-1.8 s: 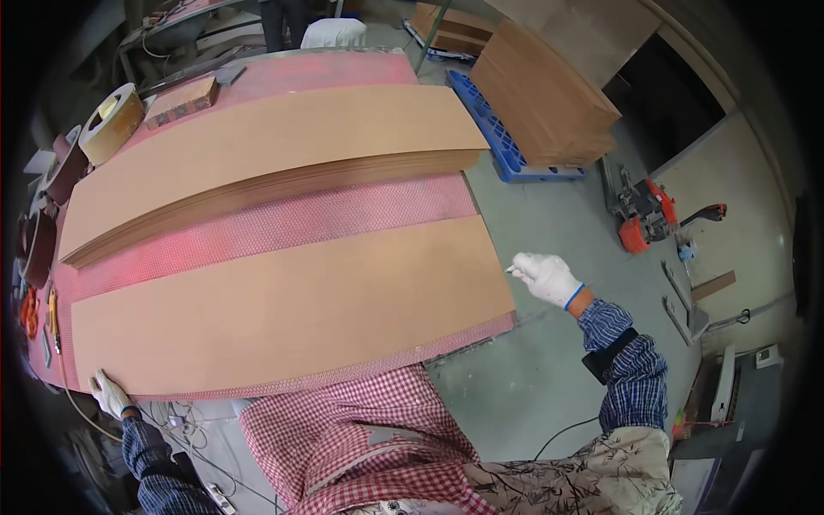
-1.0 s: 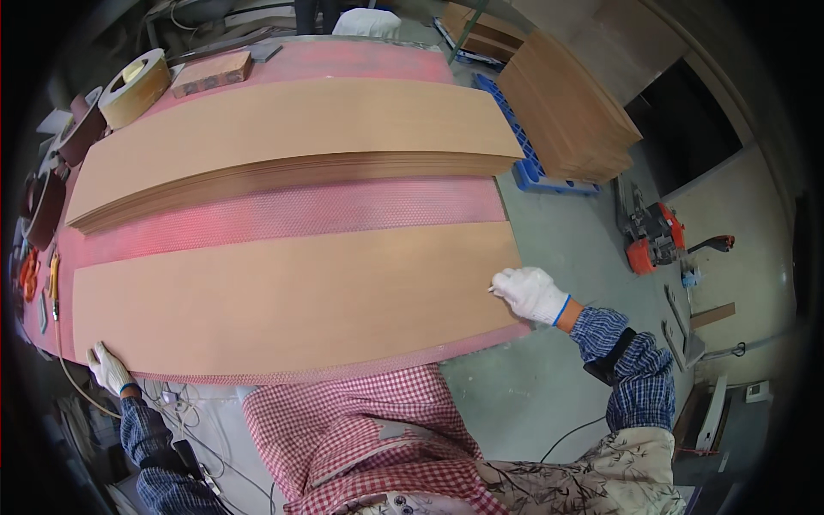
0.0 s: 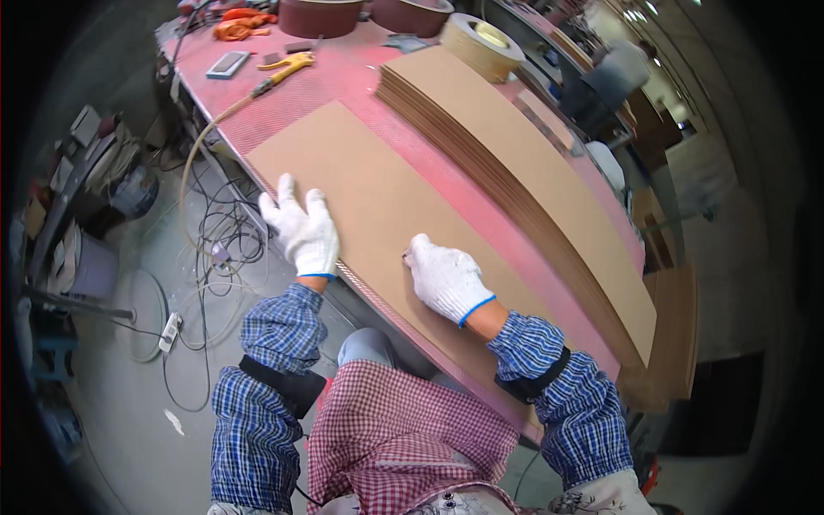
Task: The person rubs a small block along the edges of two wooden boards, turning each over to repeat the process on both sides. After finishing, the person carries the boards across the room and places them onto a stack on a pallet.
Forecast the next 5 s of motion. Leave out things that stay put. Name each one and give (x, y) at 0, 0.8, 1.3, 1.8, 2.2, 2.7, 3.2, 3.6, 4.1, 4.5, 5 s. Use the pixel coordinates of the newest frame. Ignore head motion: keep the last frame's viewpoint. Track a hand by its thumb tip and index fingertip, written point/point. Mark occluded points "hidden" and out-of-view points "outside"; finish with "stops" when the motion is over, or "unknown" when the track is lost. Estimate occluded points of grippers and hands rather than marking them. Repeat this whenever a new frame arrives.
small sanding block: (407, 259) (301, 148) (466, 316) (533, 375) (552, 392) (554, 406) (550, 408) (516, 377) (554, 392) (553, 409) (536, 401)
left hand: (321, 201)/(290, 188) (323, 205)/(300, 190) (302, 193)/(280, 179) (291, 197)/(267, 186) (264, 183)/(250, 178) (258, 177)/(246, 174) (262, 179)/(247, 175) (269, 188)/(254, 178) stops
right hand: (417, 270)/(429, 265) (306, 146)/(316, 144) (473, 321)/(477, 315) (537, 384)/(542, 381) (555, 399)/(557, 395) (556, 413)/(560, 411) (551, 413)/(553, 413) (517, 385)/(521, 384) (554, 397)/(556, 396) (556, 416)/(559, 415) (540, 407)/(541, 405)

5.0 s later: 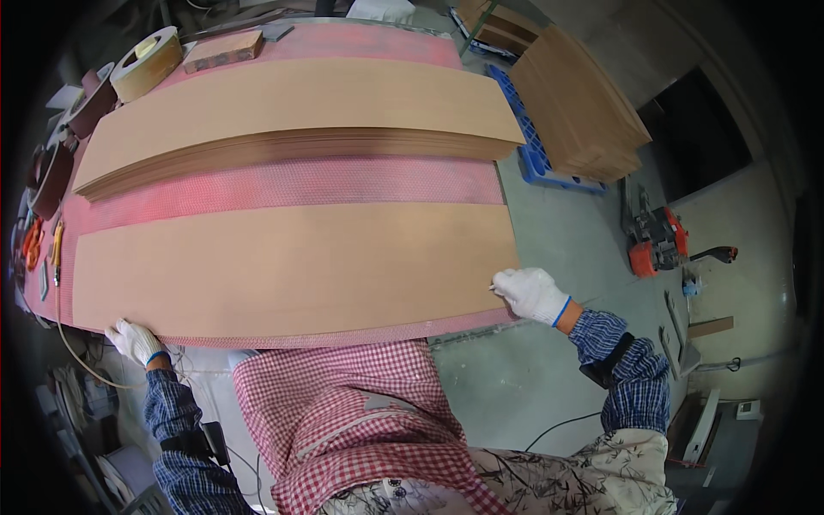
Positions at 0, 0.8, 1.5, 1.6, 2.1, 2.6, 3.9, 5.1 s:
long tan wooden board: (299, 270) (299, 270) (299, 270) (299, 270) (299, 270) (299, 270) (299, 270) (274, 258)
small sanding block: (492, 287) (281, 300) (106, 296) (92, 298) (109, 296) (284, 294) (531, 290) hidden
left hand: (116, 319)/(109, 322) (131, 317)/(121, 325) (150, 310)/(129, 321) (155, 307)/(133, 318) (147, 305)/(128, 316) (137, 311)/(123, 318) (244, 225)/(229, 202) (150, 345)/(150, 336)
right hand: (502, 291)/(502, 288) (289, 302)/(296, 293) (104, 295)/(109, 283) (89, 293)/(95, 282) (106, 292)/(112, 282) (289, 296)/(296, 283) (535, 292)/(537, 294) (573, 287)/(570, 280)

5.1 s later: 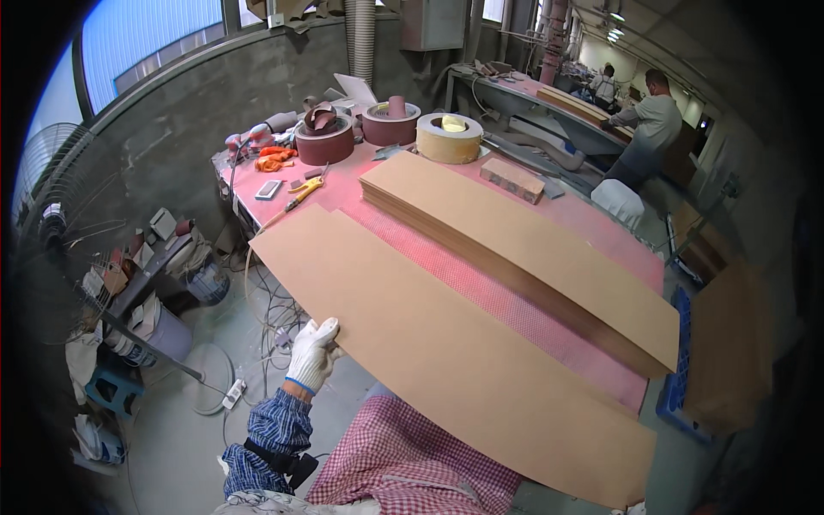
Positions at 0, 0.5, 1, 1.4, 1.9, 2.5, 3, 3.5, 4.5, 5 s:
long tan wooden board: (438, 348) (524, 281) (537, 278) (543, 277) (541, 253) stops
small sanding block: hidden hidden hidden (670, 377) (636, 439) (605, 418) (501, 342) (626, 402) (616, 426) (545, 373)
left hand: (334, 318)/(338, 312) (407, 230)/(409, 234) (433, 216)/(424, 229) (429, 214)/(415, 229) (307, 265)/(298, 262) (316, 257)/(302, 264) (329, 268)/(318, 273) (324, 262)/(313, 266) (314, 260)/(301, 263) (325, 265)/(316, 267)
right hand: (633, 505)/(634, 500) (671, 402)/(668, 400) (673, 373)/(671, 377) (673, 383)/(668, 391) (639, 448)/(641, 445) (608, 425)/(609, 421) (509, 350)/(513, 346) (627, 408)/(629, 409) (620, 432)/(620, 429) (550, 380)/(555, 377)

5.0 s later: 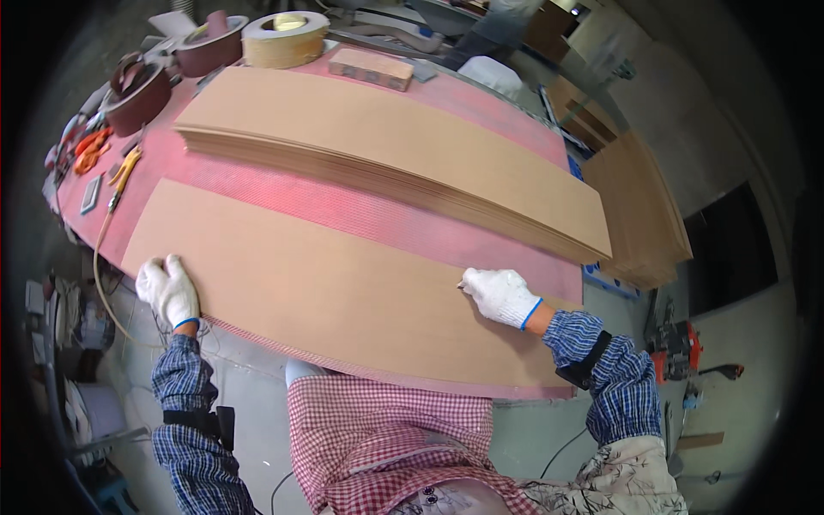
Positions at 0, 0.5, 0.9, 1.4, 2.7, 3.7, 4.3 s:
small sanding block: (461, 285) (267, 222) (180, 192) (193, 199) (589, 341) (468, 294) (573, 310)
left hand: (169, 259)/(161, 265) (184, 260)/(171, 261) (192, 263)/(176, 263) (190, 261)/(172, 262) (158, 257)/(147, 263) (158, 258)/(146, 265) (153, 255)/(141, 259)
right hand: (470, 291)/(473, 286) (273, 223)/(281, 216) (180, 189)/(188, 184) (195, 193)/(204, 186) (592, 341)/(593, 339) (477, 299)/(479, 295) (575, 314)/(575, 311)

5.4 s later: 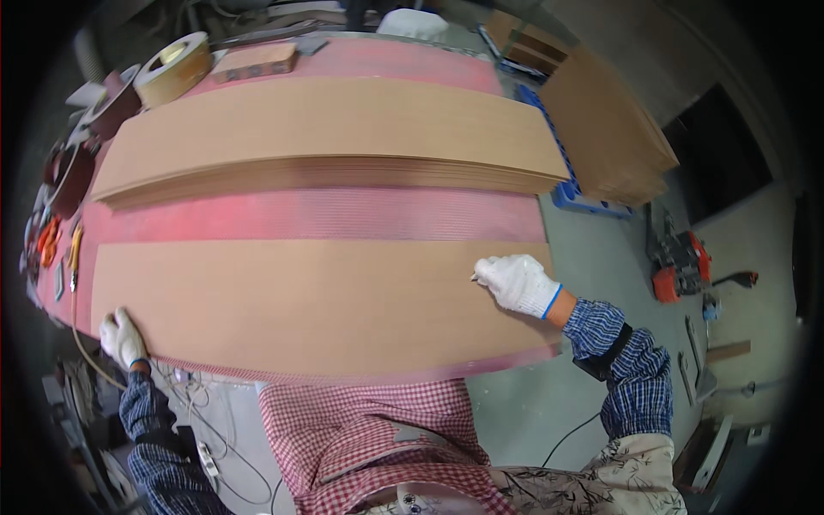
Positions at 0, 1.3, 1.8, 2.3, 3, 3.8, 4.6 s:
small sanding block: (475, 277) (110, 266) (145, 269) (340, 277) (546, 277) (561, 294) (526, 296)
left hand: (117, 309)/(111, 316) (139, 307)/(121, 313) (131, 309)/(115, 315) (126, 309)/(114, 316) (116, 312)/(105, 319) (106, 319)/(102, 318) (108, 321)/(102, 321)
right hand: (487, 283)/(485, 278) (107, 264)/(115, 253) (144, 267)/(152, 256) (357, 274)/(358, 267) (555, 282)/(555, 276) (566, 299)/(572, 295) (532, 301)/(534, 296)

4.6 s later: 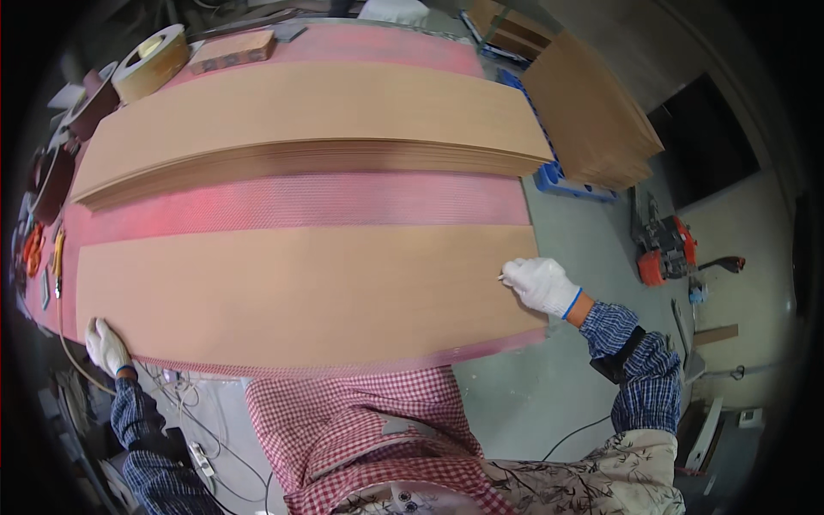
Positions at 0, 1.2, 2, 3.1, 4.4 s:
small sanding block: (502, 277) (171, 290) (349, 280) (604, 274) (554, 286)
left hand: (96, 322)/(91, 322) (255, 334)/(218, 347) (193, 331)/(165, 340) (148, 330)/(127, 336) (155, 343)/(137, 339)
right hand: (508, 282)/(511, 277) (174, 288)/(175, 269) (358, 280)/(358, 264) (607, 276)/(608, 273) (558, 293)/(563, 287)

